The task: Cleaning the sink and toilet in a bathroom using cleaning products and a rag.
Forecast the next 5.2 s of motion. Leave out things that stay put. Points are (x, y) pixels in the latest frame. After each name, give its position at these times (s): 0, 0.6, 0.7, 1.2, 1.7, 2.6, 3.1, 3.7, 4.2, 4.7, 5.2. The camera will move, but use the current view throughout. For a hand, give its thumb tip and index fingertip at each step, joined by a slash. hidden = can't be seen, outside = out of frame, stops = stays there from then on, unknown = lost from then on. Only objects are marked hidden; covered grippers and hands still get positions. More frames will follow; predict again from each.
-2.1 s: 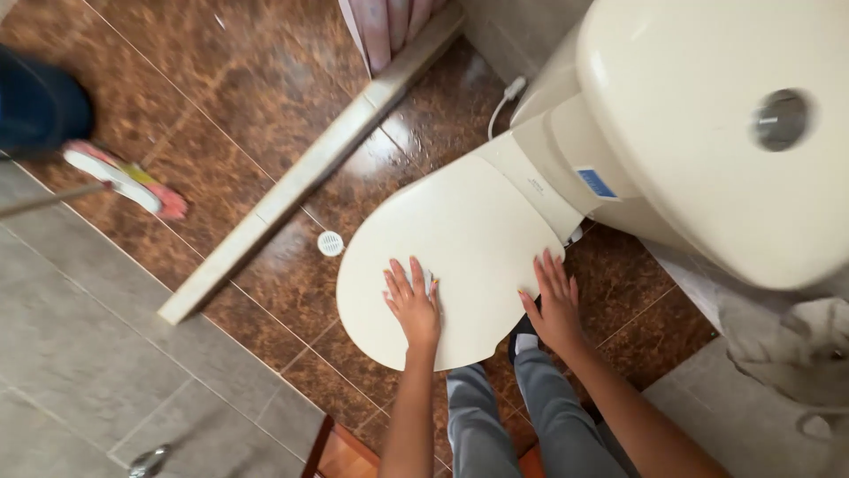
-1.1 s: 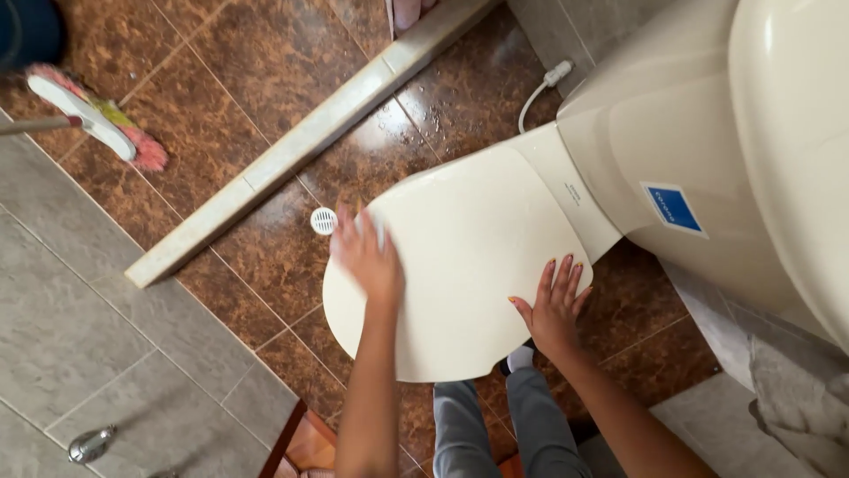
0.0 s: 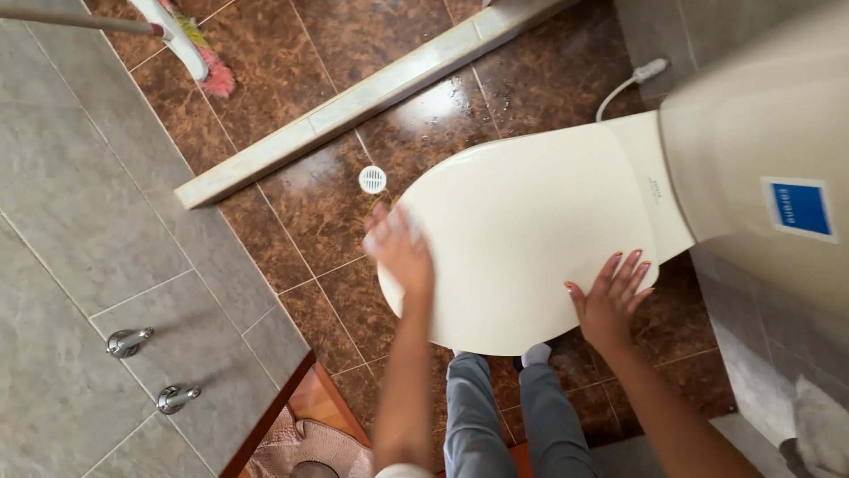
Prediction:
white cleaning wipe: (394, 231) (467, 178) (536, 147) (660, 237) (660, 258) (378, 243) (407, 324) (557, 166) outside outside outside
left hand: (417, 231)/(400, 202) (489, 189)/(470, 165) (555, 164)/(542, 141) (650, 250)/(651, 243) (651, 284)/(652, 280) (390, 247)/(379, 245) (429, 330)/(404, 319) (559, 180)/(554, 154) outside outside outside
right hand: (567, 284)/(620, 252) (559, 287)/(610, 255) (557, 290)/(609, 258) (676, 330)/(674, 307) (694, 341)/(688, 323) (578, 303)/(586, 270) (579, 316)/(582, 285) outside outside outside outside

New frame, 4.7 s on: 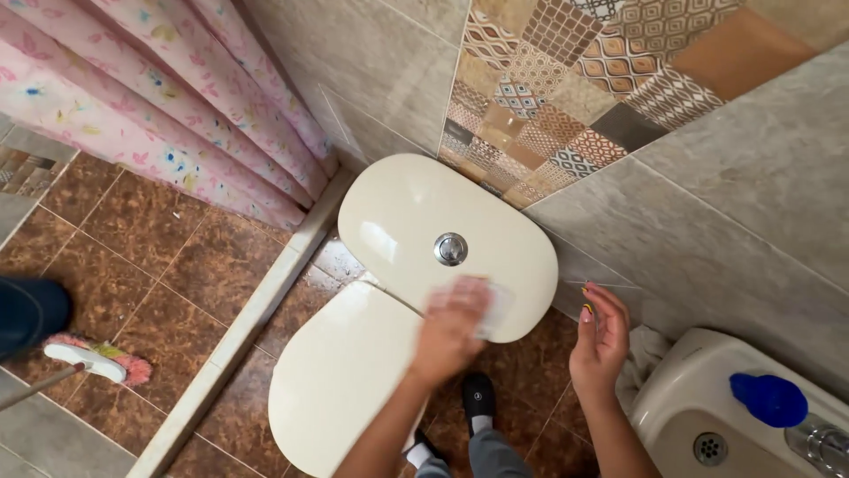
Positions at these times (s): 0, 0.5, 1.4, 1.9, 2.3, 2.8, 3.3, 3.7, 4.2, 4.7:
white cleaning wipe: (487, 307) (472, 256) (467, 201) (388, 266) (368, 221) (365, 229) (378, 176) (373, 199) (418, 279) (437, 296)
left hand: (474, 326)/(482, 283) (474, 274)/(475, 245) (466, 230)/(466, 207) (399, 281)/(381, 264) (368, 229)/(367, 219) (374, 235)/(366, 228) (377, 184)/(382, 170) (380, 213)/(369, 200) (432, 286)/(408, 276) (457, 298)/(439, 293)
right hand: (586, 310)/(587, 293) (550, 297)/(550, 284) (458, 288)/(479, 245) (461, 285)/(473, 238) (472, 277)/(474, 238) (472, 269)/(475, 231) (400, 287)/(366, 264) (396, 285)/(357, 245) (399, 280)/(357, 238) (389, 279)/(356, 237)

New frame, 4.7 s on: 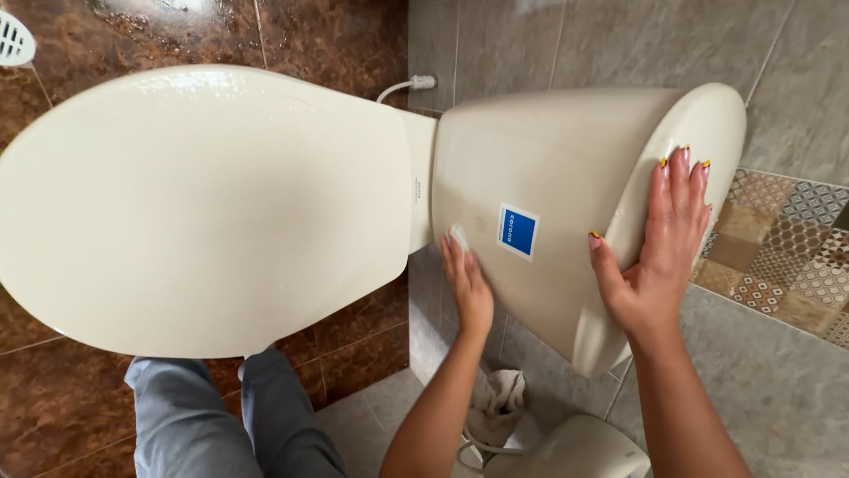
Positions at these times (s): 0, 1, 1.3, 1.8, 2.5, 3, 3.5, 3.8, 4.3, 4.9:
white cleaning wipe: (458, 238) (570, 194) (497, 206) hidden hidden (423, 102) (390, 265) (407, 219) (666, 268) (139, 170)
left hand: (483, 264)/(465, 238) (582, 229)/(576, 188) (508, 236)/(495, 202) (513, 262)/(519, 240) (459, 263)/(475, 250) (431, 128)/(416, 104) (376, 296)/(381, 290) (404, 223)/(400, 223) (629, 289)/(675, 281) (154, 195)/(155, 159)
right hand: (592, 238)/(658, 165) (595, 240)/(661, 164) (595, 236)/(665, 168) (594, 226)/(664, 154) (593, 237)/(662, 164) (599, 235)/(656, 159) (607, 238)/(651, 166) (610, 239)/(647, 191) (634, 435)/(649, 421) (395, 365)/(393, 346)

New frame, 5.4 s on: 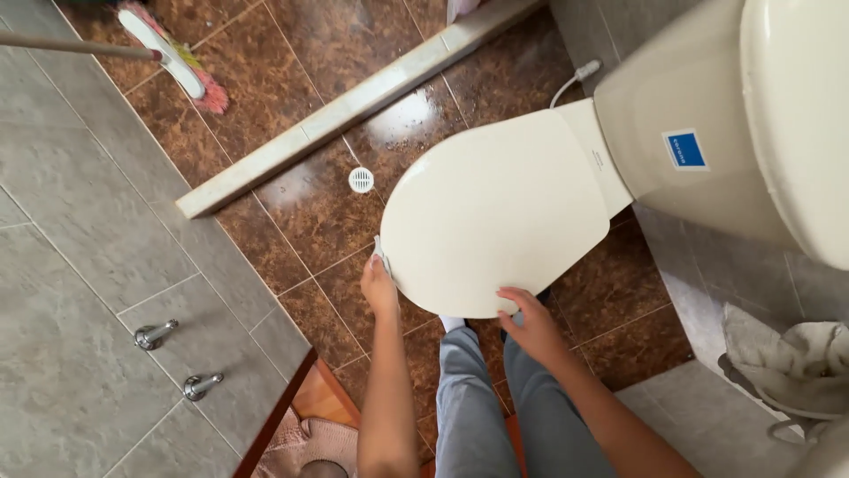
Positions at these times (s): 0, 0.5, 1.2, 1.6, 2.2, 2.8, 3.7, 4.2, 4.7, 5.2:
white cleaning wipe: (379, 251) (533, 246) (510, 279) (524, 300) (554, 312) (569, 318) (535, 285) (478, 257) (737, 131) (695, 140)
cream toilet lid: (491, 215) (634, 188) (720, 179) (720, 179) (720, 179) (720, 179) (720, 179) (720, 179) (664, 191) (684, 166)
left hand: (375, 257)/(379, 251) (510, 248)/(520, 231) (493, 290)/(500, 273) (461, 295)/(471, 293) (488, 309)/(487, 307) (437, 246)/(434, 232) (491, 261)/(511, 277) (471, 269)/(488, 253) (803, 174)/(750, 118) (760, 132)/(744, 90)
right hand: (500, 311)/(500, 290) (687, 277)/(716, 232) (540, 320)/(542, 282) (586, 274)/(579, 273) (543, 329)/(544, 316) (570, 331)/(570, 323) (550, 326)/(544, 307) (589, 325)/(588, 310) (825, 155)/(813, 105) outside

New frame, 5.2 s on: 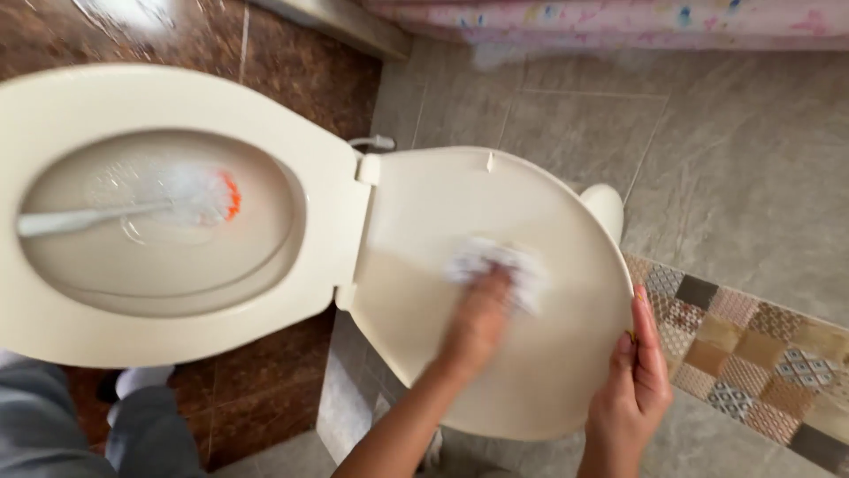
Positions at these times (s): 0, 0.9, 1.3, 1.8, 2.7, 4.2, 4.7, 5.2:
white cleaning wipe: (495, 271) (483, 190) (437, 256) (384, 279) (366, 318) (316, 261) (41, 244) (277, 108)
cream toilet lid: (491, 292) (498, 294) (499, 294) (504, 294) (500, 305) hidden hidden (529, 300)
left hand: (534, 290)/(545, 256) (502, 228)/(505, 191) (482, 283)/(481, 266) (406, 294)/(399, 281) (393, 330)/(392, 339) (307, 298)/(333, 273) (53, 302)/(86, 258) (300, 141)/(300, 121)
right hand: (624, 333)/(637, 296) (622, 331)/(640, 294) (627, 331)/(640, 295) (622, 330)/(637, 295) (621, 350)/(636, 310) unknown

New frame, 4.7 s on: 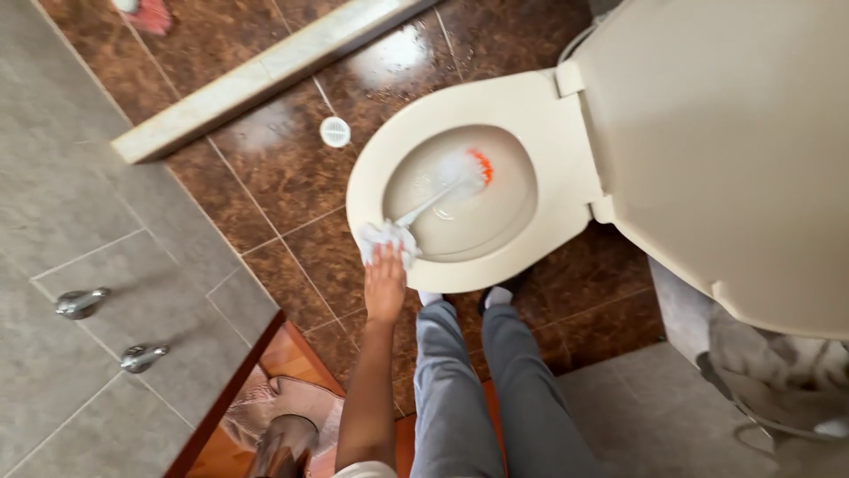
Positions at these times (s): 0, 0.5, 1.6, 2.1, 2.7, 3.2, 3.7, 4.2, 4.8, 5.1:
white cleaning wipe: (387, 243) (456, 89) (425, 344) (802, 277) (728, 24) (602, 72) (556, 96) (556, 112) (776, 121) (762, 131)
cream toilet lid: hidden (819, 157) (808, 219) (671, 222) (638, 187) (665, 202) (662, 185) (641, 192) (611, 207) (603, 217)
cream toilet seat ring: (467, 183) (467, 183) (483, 219) (709, 185) (717, 179) (722, 184) (751, 176) (720, 175) (692, 178) (684, 179)
left hand: (404, 271)/(406, 245) (484, 103)/(478, 85) (432, 353)/(436, 333) (760, 301)/(748, 292) (763, 95)/(769, 55) (614, 110)/(611, 83) (581, 107)/(573, 91) (568, 119)/(573, 120) (840, 195)/(840, 132) (819, 183)/(820, 123)

